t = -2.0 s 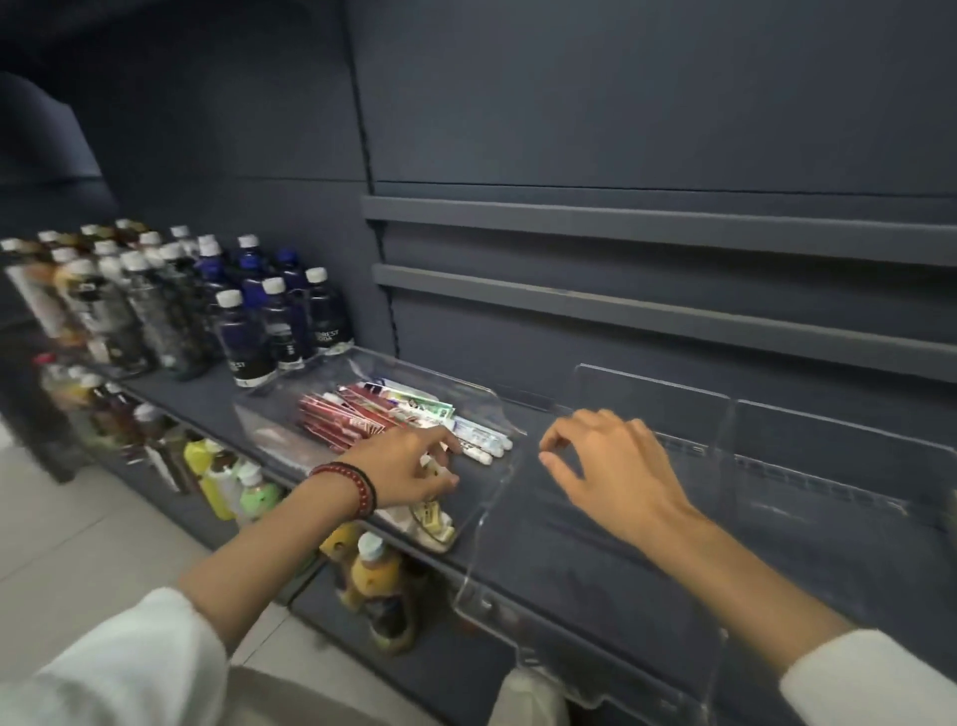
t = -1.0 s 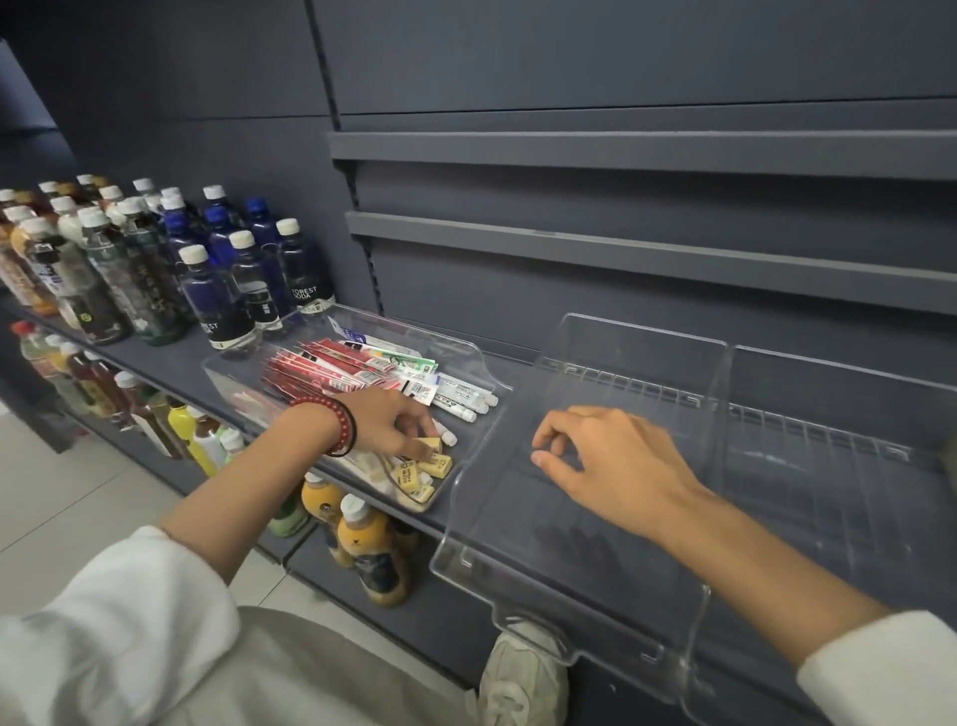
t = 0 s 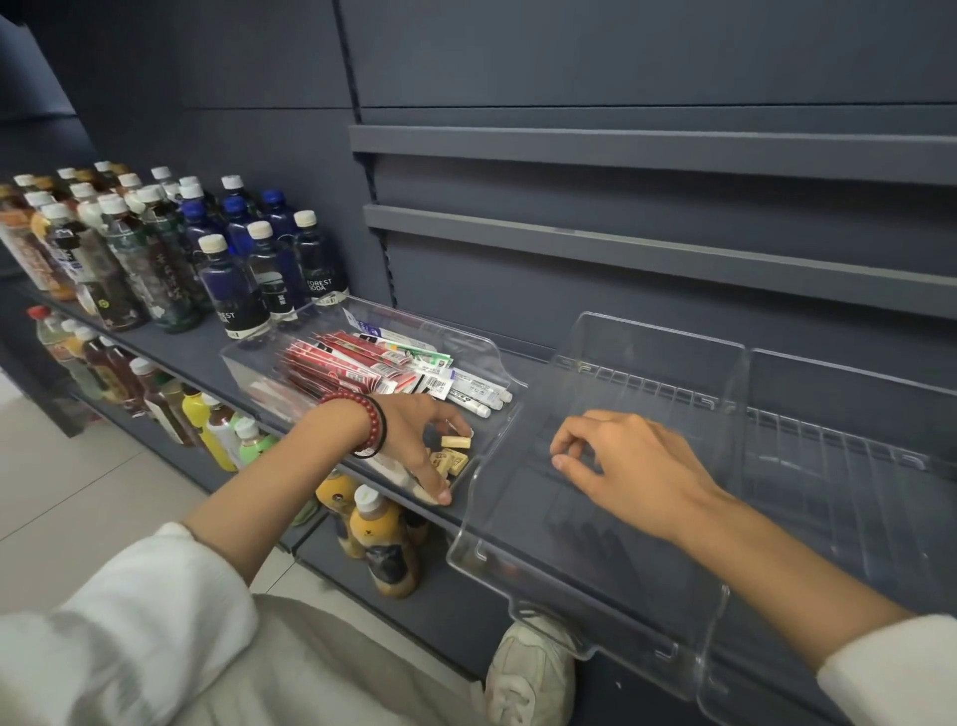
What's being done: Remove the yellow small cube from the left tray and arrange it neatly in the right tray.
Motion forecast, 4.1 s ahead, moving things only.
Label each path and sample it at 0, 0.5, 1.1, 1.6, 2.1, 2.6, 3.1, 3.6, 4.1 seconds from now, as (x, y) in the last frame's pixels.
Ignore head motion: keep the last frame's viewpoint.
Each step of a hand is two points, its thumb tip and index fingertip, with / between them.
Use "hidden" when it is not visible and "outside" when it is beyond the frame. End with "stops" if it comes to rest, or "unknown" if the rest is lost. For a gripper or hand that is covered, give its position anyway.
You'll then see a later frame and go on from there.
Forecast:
small yellow eraser block: (450, 463) (452, 454) (449, 457) (449, 457) (448, 454) (447, 457) (450, 458) (660, 348) outside
right hand: (555, 447)/(552, 448) (554, 450)/(551, 451) (556, 452)/(551, 453) (561, 449)/(556, 450) (561, 453)/(558, 454) (570, 448)/(569, 450) (608, 438)/(602, 441) (709, 402)/(714, 358) outside

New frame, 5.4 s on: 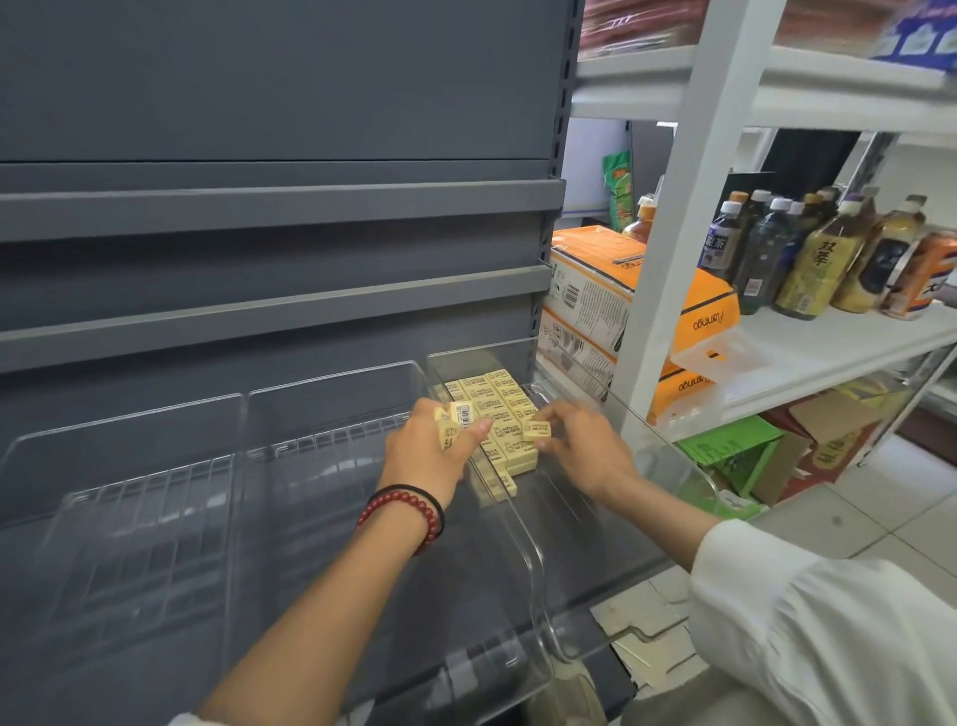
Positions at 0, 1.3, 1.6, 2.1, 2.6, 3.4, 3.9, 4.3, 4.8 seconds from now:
small yellow eraser block: (459, 413) (469, 426) (524, 445) (547, 433) (539, 434) hidden hidden hidden hidden
small yellow eraser block: hidden hidden hidden hidden (425, 425) (439, 432) (470, 416) (511, 439) (519, 451)
small yellow eraser block: (447, 433) (437, 433) (430, 434) (428, 443) hidden hidden hidden hidden hidden
left hand: (486, 412)/(448, 405) (473, 430)/(451, 420) (459, 407)/(446, 432) (439, 430)/(424, 429) (441, 423)/(437, 424) (466, 429)/(437, 418) (477, 436)/(461, 419) (461, 419)/(447, 447) (462, 423)/(449, 464)
right hand: (535, 435)/(534, 417) (470, 422)/(468, 407) (518, 456)/(512, 438) (548, 438)/(544, 425) (546, 435)/(547, 424) (472, 416)/(465, 415) (482, 409)/(481, 405) (521, 440)/(515, 429) (529, 455)/(528, 441)

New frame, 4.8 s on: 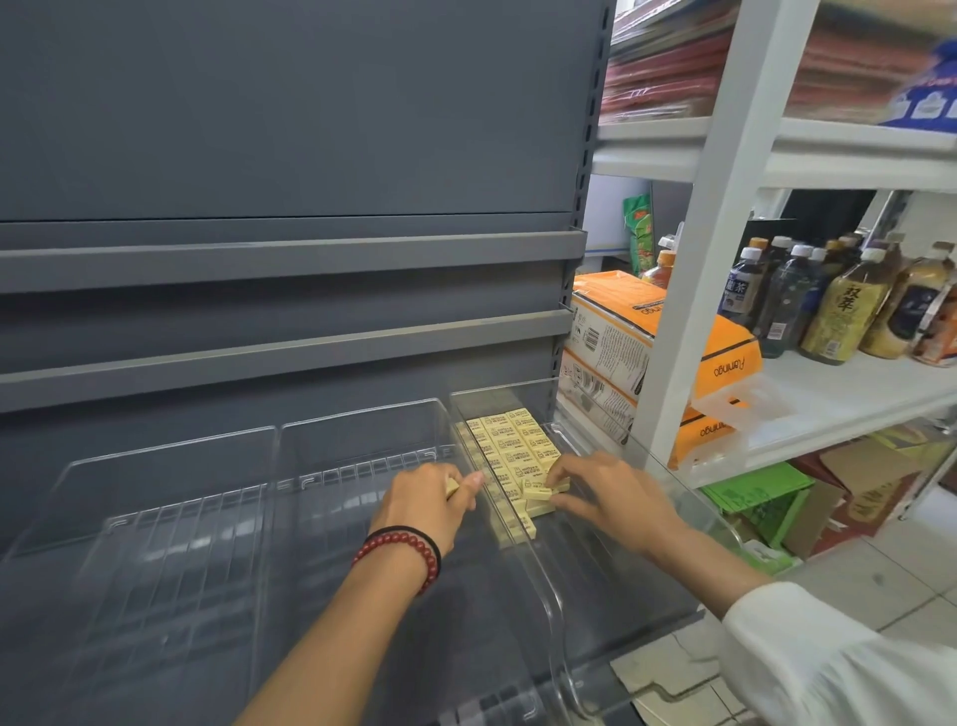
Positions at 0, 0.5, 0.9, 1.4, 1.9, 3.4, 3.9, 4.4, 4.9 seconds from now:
small yellow eraser block: (538, 493) (564, 456) (560, 472) hidden hidden hidden hidden hidden hidden
small yellow eraser block: hidden hidden hidden (442, 459) (455, 449) (566, 495) hidden hidden hidden
small yellow eraser block: hidden hidden hidden hidden hidden (446, 486) (460, 477) (466, 465) (552, 448)
left hand: (483, 464)/(470, 504) (479, 469)/(461, 475) (460, 465)/(448, 465) (466, 444)/(459, 449) (464, 429)/(447, 429) (467, 495)/(460, 458) (480, 473)/(479, 442) (492, 458)/(468, 458) (471, 474)/(468, 464)
right hand: (549, 497)/(548, 482) (576, 462)/(569, 444) (572, 470)/(565, 459) (528, 448)/(528, 444) (462, 470)/(460, 442) (570, 499)/(574, 482) (502, 458)/(495, 445) (472, 505)/(473, 467) (553, 456)/(552, 442)

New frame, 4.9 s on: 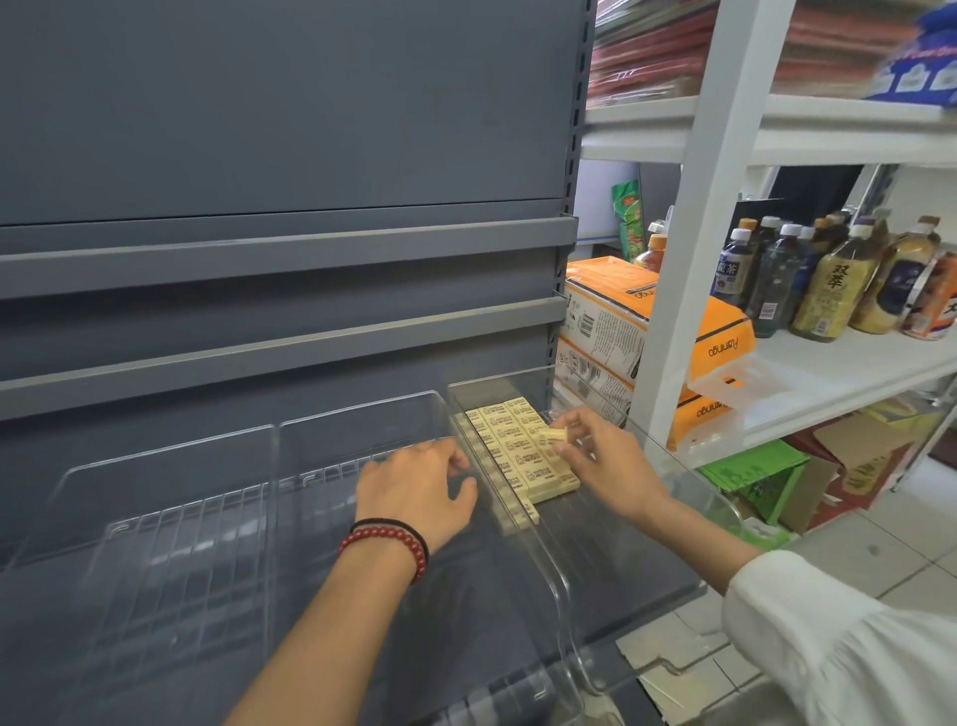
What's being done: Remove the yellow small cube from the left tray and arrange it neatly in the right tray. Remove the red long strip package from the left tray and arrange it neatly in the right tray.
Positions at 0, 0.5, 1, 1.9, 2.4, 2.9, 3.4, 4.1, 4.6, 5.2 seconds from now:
small yellow eraser block: (552, 434) (567, 471) (569, 475) (564, 474) stops
left hand: (473, 463)/(469, 453) (463, 465)/(457, 464) (464, 467)/(461, 466) (437, 482)/(434, 480) (182, 531)/(191, 517) outside outside outside outside outside
right hand: (553, 442)/(551, 429) (572, 470)/(574, 464) (566, 473)/(569, 462) (460, 443)/(460, 438) (255, 519)/(263, 512) outside/(17, 567) outside outside outside outside

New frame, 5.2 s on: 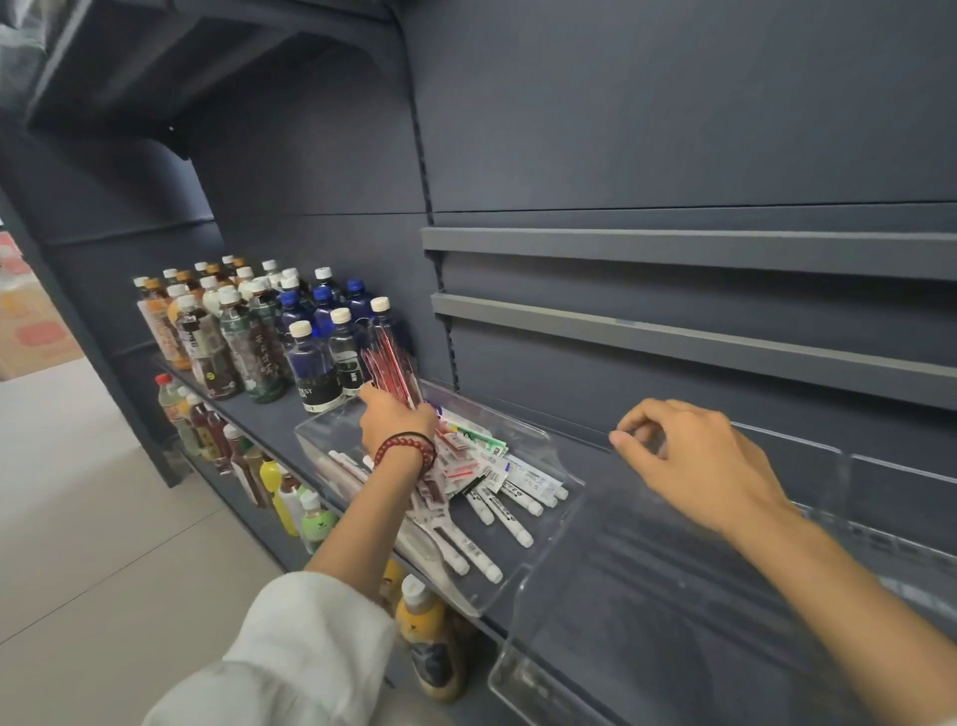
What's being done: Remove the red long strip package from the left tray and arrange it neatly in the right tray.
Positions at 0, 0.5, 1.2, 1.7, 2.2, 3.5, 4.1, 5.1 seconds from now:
bunch of red strip packages: (398, 389) (652, 389) outside (914, 566) (773, 520) (783, 547) (791, 549) (781, 555)
red strip package: hidden (698, 310) outside outside (925, 614) (895, 630) (895, 630) hidden
red strip package: hidden (653, 300) outside outside (832, 441) outside (918, 646) (918, 646)
white, green and black strip package: hidden (696, 352) outside outside (833, 517) (856, 516) (861, 519) (937, 648)
left hand: (423, 402)/(383, 396) (672, 363)/(646, 346) outside/(953, 511) (928, 526)/(891, 495) (797, 498)/(774, 475) (819, 544)/(792, 509) (827, 548)/(797, 510) (826, 550)/(797, 525)
right hand: (613, 430)/(620, 436) (752, 373)/(739, 382) outside outside (875, 592)/(908, 607) (945, 520)/(952, 501) (872, 527)/(871, 543) (920, 639)/(916, 610)

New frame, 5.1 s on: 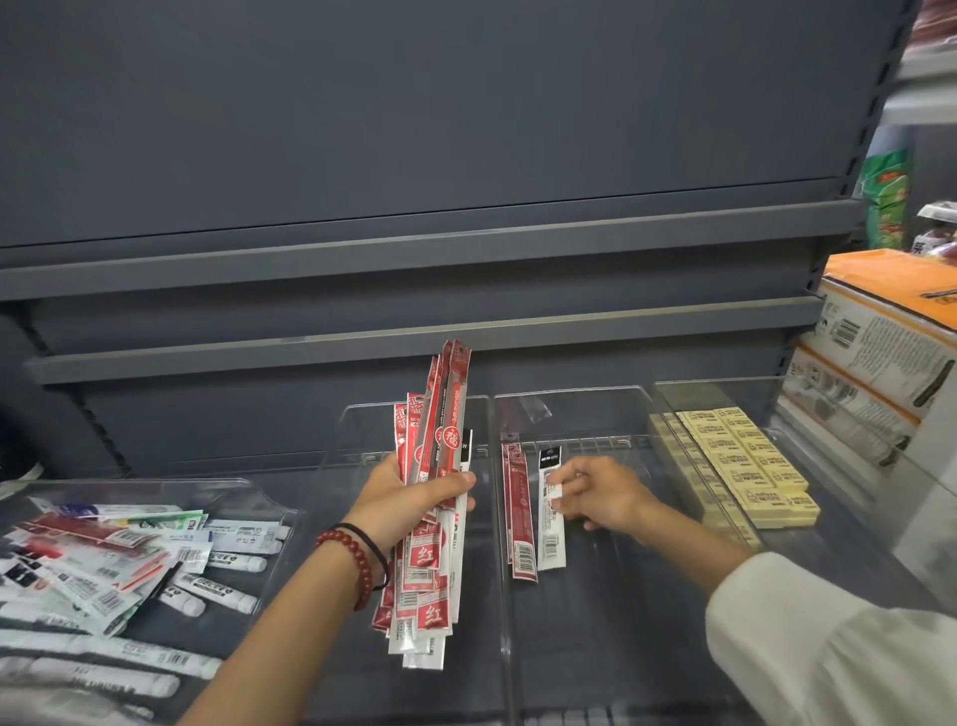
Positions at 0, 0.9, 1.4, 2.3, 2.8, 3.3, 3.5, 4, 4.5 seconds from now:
bunch of red strip packages: (426, 501) (431, 519) (412, 479) (423, 500) stops
white, green and black strip package: (550, 507) (550, 538) stops
red strip package: (452, 419) (492, 454) (527, 428) (521, 526) (521, 526) hidden hidden hidden hidden
red strip package: hidden hidden (444, 415) (480, 437) (527, 424) (515, 521) (516, 528) (516, 528) hidden
red strip package: hidden hidden hidden (457, 424) (453, 426) (457, 426) (455, 421) (503, 423) (515, 517)
left hand: (477, 476)/(458, 466) (480, 483)/(471, 472) (446, 465)/(432, 463) (480, 497)/(460, 485) (472, 486)/(447, 479) (476, 476)/(452, 481) (482, 474)/(453, 475) (469, 459)/(458, 472) (469, 473)/(444, 473)
right hand: (553, 504)/(548, 486) (479, 448)/(481, 448) (516, 437)/(528, 443) (488, 438)/(486, 445) (533, 409)/(522, 420) (511, 510)/(512, 506) (500, 465)/(502, 478) (509, 415)/(528, 397) (519, 503)/(523, 488)

